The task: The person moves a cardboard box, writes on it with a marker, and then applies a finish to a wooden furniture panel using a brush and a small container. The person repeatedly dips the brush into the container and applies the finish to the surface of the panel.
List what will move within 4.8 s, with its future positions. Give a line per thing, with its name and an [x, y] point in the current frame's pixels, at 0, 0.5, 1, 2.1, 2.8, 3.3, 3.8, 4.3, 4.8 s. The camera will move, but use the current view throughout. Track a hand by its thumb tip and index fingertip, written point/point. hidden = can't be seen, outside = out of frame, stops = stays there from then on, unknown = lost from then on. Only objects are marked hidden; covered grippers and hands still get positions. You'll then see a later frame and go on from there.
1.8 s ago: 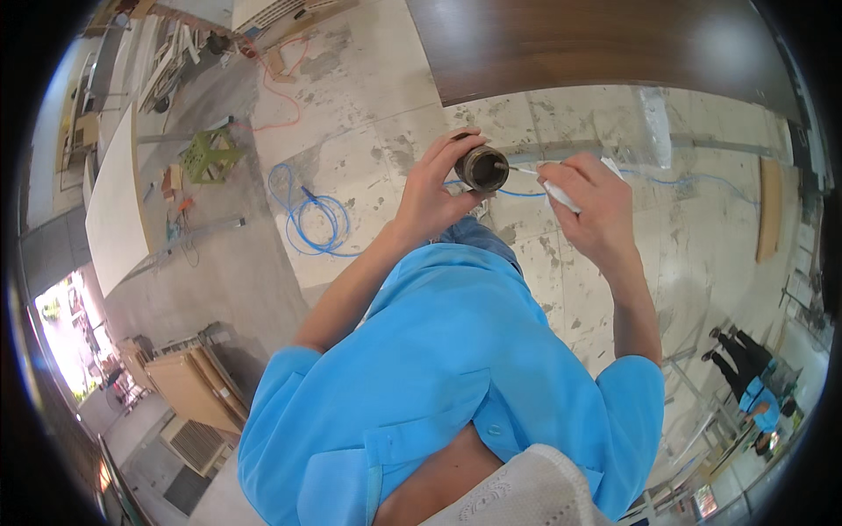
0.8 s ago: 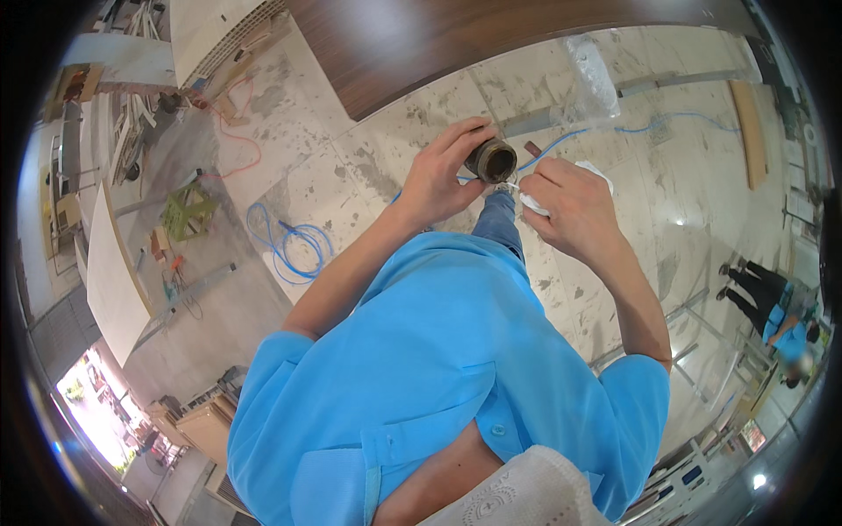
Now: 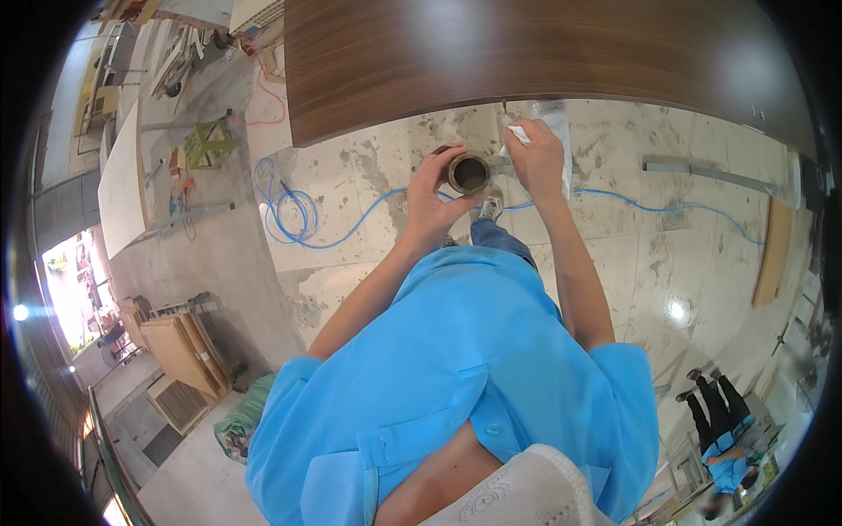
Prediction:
small jar of dark finish: [467, 174] [449, 177] [446, 179] [455, 181] [456, 189] [464, 190] [464, 192] [470, 194] [486, 197]
thin small brush: [507, 116] [520, 118] [522, 118] [545, 117] [549, 113] [545, 109] [558, 109] [561, 107] [578, 104]
white cloth: [520, 134] [530, 128] [532, 128] [555, 128] [559, 121] [554, 120] [567, 119] [572, 117] [587, 114]
flat metal blade: [442, 150] [424, 153] [422, 154] [432, 152] [434, 160] [441, 161] [442, 163] [450, 163] [468, 165]
left hand: [481, 199]/[466, 151] [462, 204]/[448, 153] [457, 205]/[445, 156] [465, 207]/[456, 157] [468, 213]/[458, 163] [475, 214]/[466, 166] [475, 217]/[467, 168] [482, 220]/[476, 168] [496, 221]/[491, 170]
right hand: [508, 131]/[514, 127] [516, 123]/[522, 120] [519, 123]/[525, 121] [541, 121]/[550, 117] [548, 119]/[555, 117] [541, 116]/[548, 114] [555, 115]/[564, 113] [565, 112]/[572, 109] [579, 110]/[584, 107]

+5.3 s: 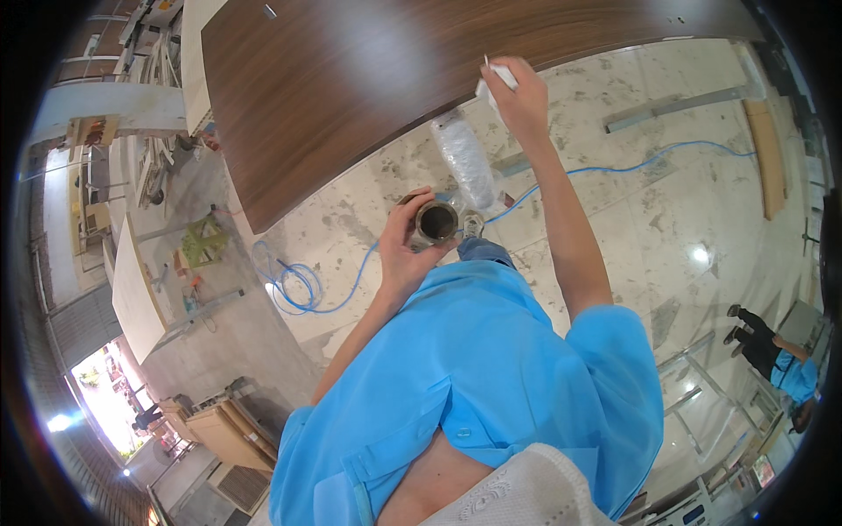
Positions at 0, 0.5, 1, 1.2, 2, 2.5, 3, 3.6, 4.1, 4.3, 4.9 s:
small jar of dark finish: [435, 224] [434, 225] [448, 224] [443, 224] [451, 224] [455, 224] [458, 233] [452, 247] [476, 222] [511, 211] [533, 200]
thin small brush: [487, 62] [602, 42] [478, 107] [510, 93] [506, 93] [535, 82] [530, 37] [532, 89] [545, 79] [508, 93] [540, 80]
white cloth: [497, 80] [606, 58] [489, 114] [517, 105] [515, 107] [540, 97] [529, 53] [537, 109] [552, 92] [520, 102] [549, 94]
flat metal blade: [409, 199] [408, 201] [422, 199] [414, 202] [423, 199] [440, 195] [449, 205] [431, 217] [465, 195] [493, 182] [512, 173]
left hand: [454, 244]/[433, 196] [456, 244]/[432, 198] [465, 246]/[444, 197] [461, 246]/[440, 197] [467, 246]/[448, 197] [470, 246]/[452, 195] [470, 257]/[458, 204] [463, 271]/[454, 219] [494, 248]/[473, 194] [527, 237]/[508, 182] [550, 224]/[529, 171]
right hand: [480, 73]/[484, 67] [592, 49]/[597, 46] [485, 110]/[489, 104] [499, 102]/[503, 97] [494, 104]/[500, 100] [533, 85]/[537, 86] [525, 45]/[531, 42] [532, 99]/[536, 96] [537, 89]/[539, 84] [520, 95]/[523, 90] [529, 89]/[533, 87]

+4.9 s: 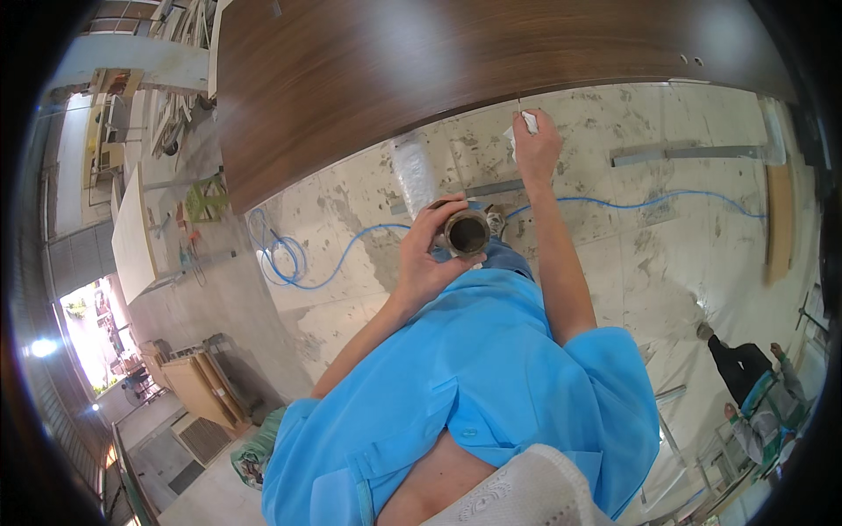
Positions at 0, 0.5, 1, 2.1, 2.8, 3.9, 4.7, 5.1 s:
small jar of dark finish: [466, 233] [472, 227] [481, 223] [493, 221] [456, 232] [247, 325] [285, 302] [287, 300]
thin small brush: [520, 108] [529, 105] [523, 106] [569, 99] [603, 41] [302, 238] [392, 146] [367, 152]
white cloth: [526, 124] [538, 117] [533, 118] [577, 113] [621, 55] [311, 235] [401, 157] [378, 161]
flat metal blade: [450, 204] [459, 196] [471, 191] [488, 190] [430, 202] [243, 302] [278, 280] [279, 278]
left hand: [481, 258]/[465, 205] [487, 253]/[474, 197] [496, 249]/[485, 192] [510, 250]/[498, 191] [472, 256]/[448, 205] [271, 332]/[236, 307] [306, 319]/[276, 281] [307, 316]/[277, 279]
right hand: [505, 116]/[512, 114] [530, 109]/[536, 107] [534, 108]/[541, 104] [572, 104]/[573, 100] [603, 48]/[607, 42] [299, 243]/[302, 235] [384, 155]/[392, 149] [368, 159]/[376, 154]

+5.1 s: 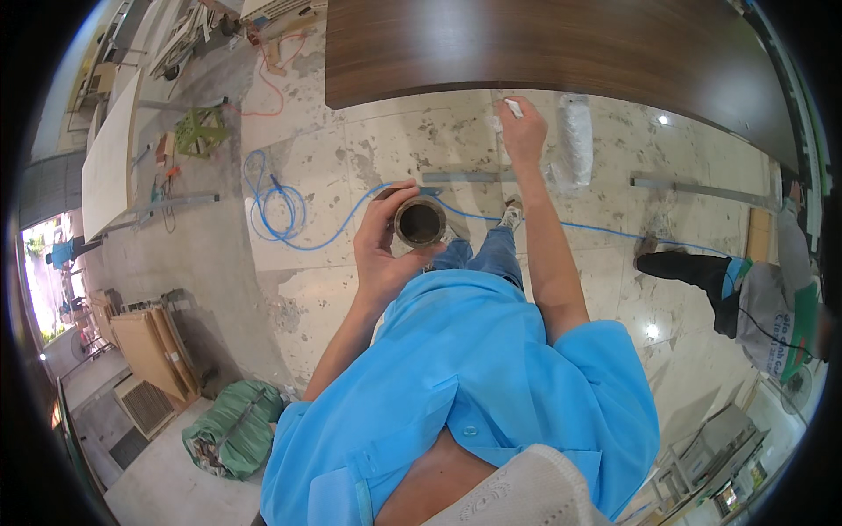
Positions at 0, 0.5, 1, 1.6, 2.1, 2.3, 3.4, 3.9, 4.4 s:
small jar of dark finish: [420, 222] [414, 222] [476, 207] [641, 211] [694, 182] [701, 188] [677, 157] [624, 45] [619, 37]
thin small brush: [503, 97] [547, 102] [634, 91] [702, 109] [728, 202] [719, 200] [700, 180] [691, 148] [661, 125]
white cloth: [512, 109] [553, 113] [636, 109] [709, 113] [735, 209] [727, 220] [707, 195] [693, 180] [660, 148]
flat metal blade: [416, 191] [418, 190] [483, 175] [647, 186] [692, 154] [702, 162] [671, 131] [613, 22] [623, 23]
left hand: [443, 248]/[416, 190] [439, 250]/[416, 190] [487, 239]/[482, 177] [645, 236]/[646, 185] [688, 200]/[701, 164] [693, 202]/[710, 171] [675, 177]/[681, 140] [633, 67]/[622, 34] [631, 61]/[614, 24]
right hand: [504, 104]/[509, 102] [540, 104]/[545, 103] [621, 96]/[627, 93] [699, 107]/[707, 102] [730, 205]/[734, 190] [725, 219]/[730, 212] [701, 184]/[698, 180] [694, 161]/[690, 159] [662, 134]/[660, 131]

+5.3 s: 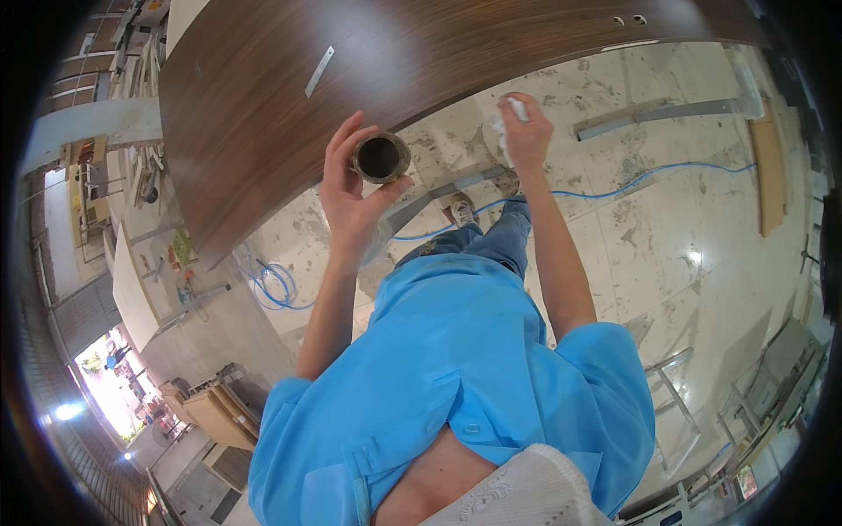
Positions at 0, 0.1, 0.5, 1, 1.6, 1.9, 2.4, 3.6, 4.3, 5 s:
small jar of dark finish: [379, 158] [383, 160] [409, 162] [453, 156] [506, 142] [526, 137] [564, 129] [602, 124] [616, 124] [626, 122]
thin small brush: [508, 97] [529, 86] [554, 84] [561, 79] [568, 79] [550, 81] [599, 65] [622, 64] [621, 55] [638, 59]
white cloth: [513, 114] [536, 109] [557, 103] [568, 94] [574, 95] [559, 95] [605, 87] [628, 78] [629, 77] [643, 76]
left hand: [407, 182]/[376, 130] [410, 186]/[380, 131] [433, 191]/[408, 130] [477, 189]/[454, 123] [526, 177]/[507, 106] [542, 175]/[530, 102] [581, 166]/[566, 94] [615, 160]/[604, 92] [625, 158]/[618, 93] [633, 156]/[629, 91]
right hand: [503, 102]/[507, 99] [520, 96]/[523, 92] [541, 88]/[544, 85] [557, 83]/[560, 79] [560, 87]/[562, 84] [557, 84]/[560, 82] [587, 76]/[591, 75] [616, 69]/[617, 66] [616, 67]/[618, 64] [628, 66]/[630, 64]

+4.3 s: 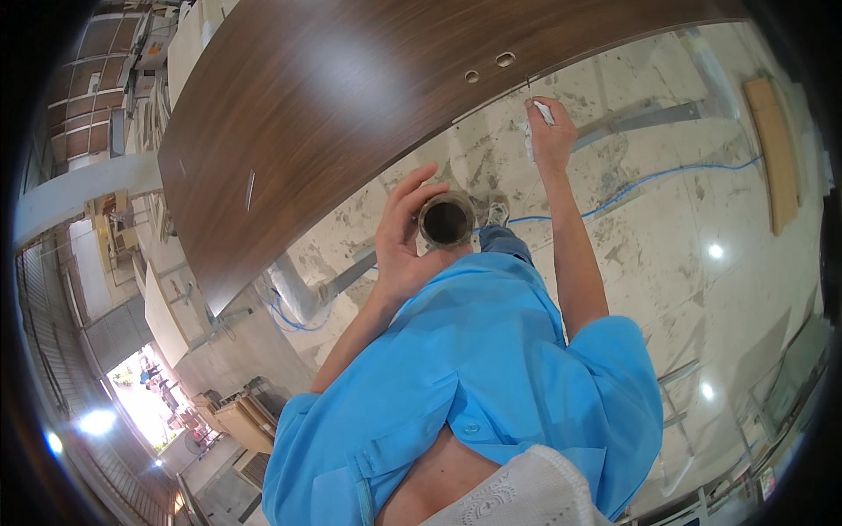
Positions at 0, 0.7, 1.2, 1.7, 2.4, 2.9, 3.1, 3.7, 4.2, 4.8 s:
small jar of dark finish: [446, 221] [460, 214] [456, 215] [458, 215] [461, 212] [463, 215] [464, 213] [462, 213] [462, 211] [426, 259]
thin small brush: [530, 91] [554, 89] [550, 89] [536, 97] [558, 83] [572, 79] [564, 82] [584, 76] [599, 69] [586, 15]
white cloth: [542, 114] [562, 108] [558, 101] [546, 108] [567, 97] [583, 99] [573, 95] [593, 89] [607, 83] [607, 25]
left hand: [465, 249]/[446, 187] [476, 245]/[462, 179] [475, 249]/[460, 181] [477, 249]/[461, 181] [478, 245]/[465, 178] [479, 247]/[467, 179] [479, 248]/[467, 180] [478, 243]/[466, 179] [477, 243]/[464, 178] [444, 283]/[416, 232]
right hand: [524, 107]/[528, 103] [541, 101]/[545, 96] [546, 95]/[552, 92] [540, 100]/[545, 95] [565, 87]/[568, 81] [566, 94]/[567, 87] [569, 88]/[571, 81] [587, 80]/[588, 74] [601, 72]/[606, 69] [584, 19]/[587, 9]

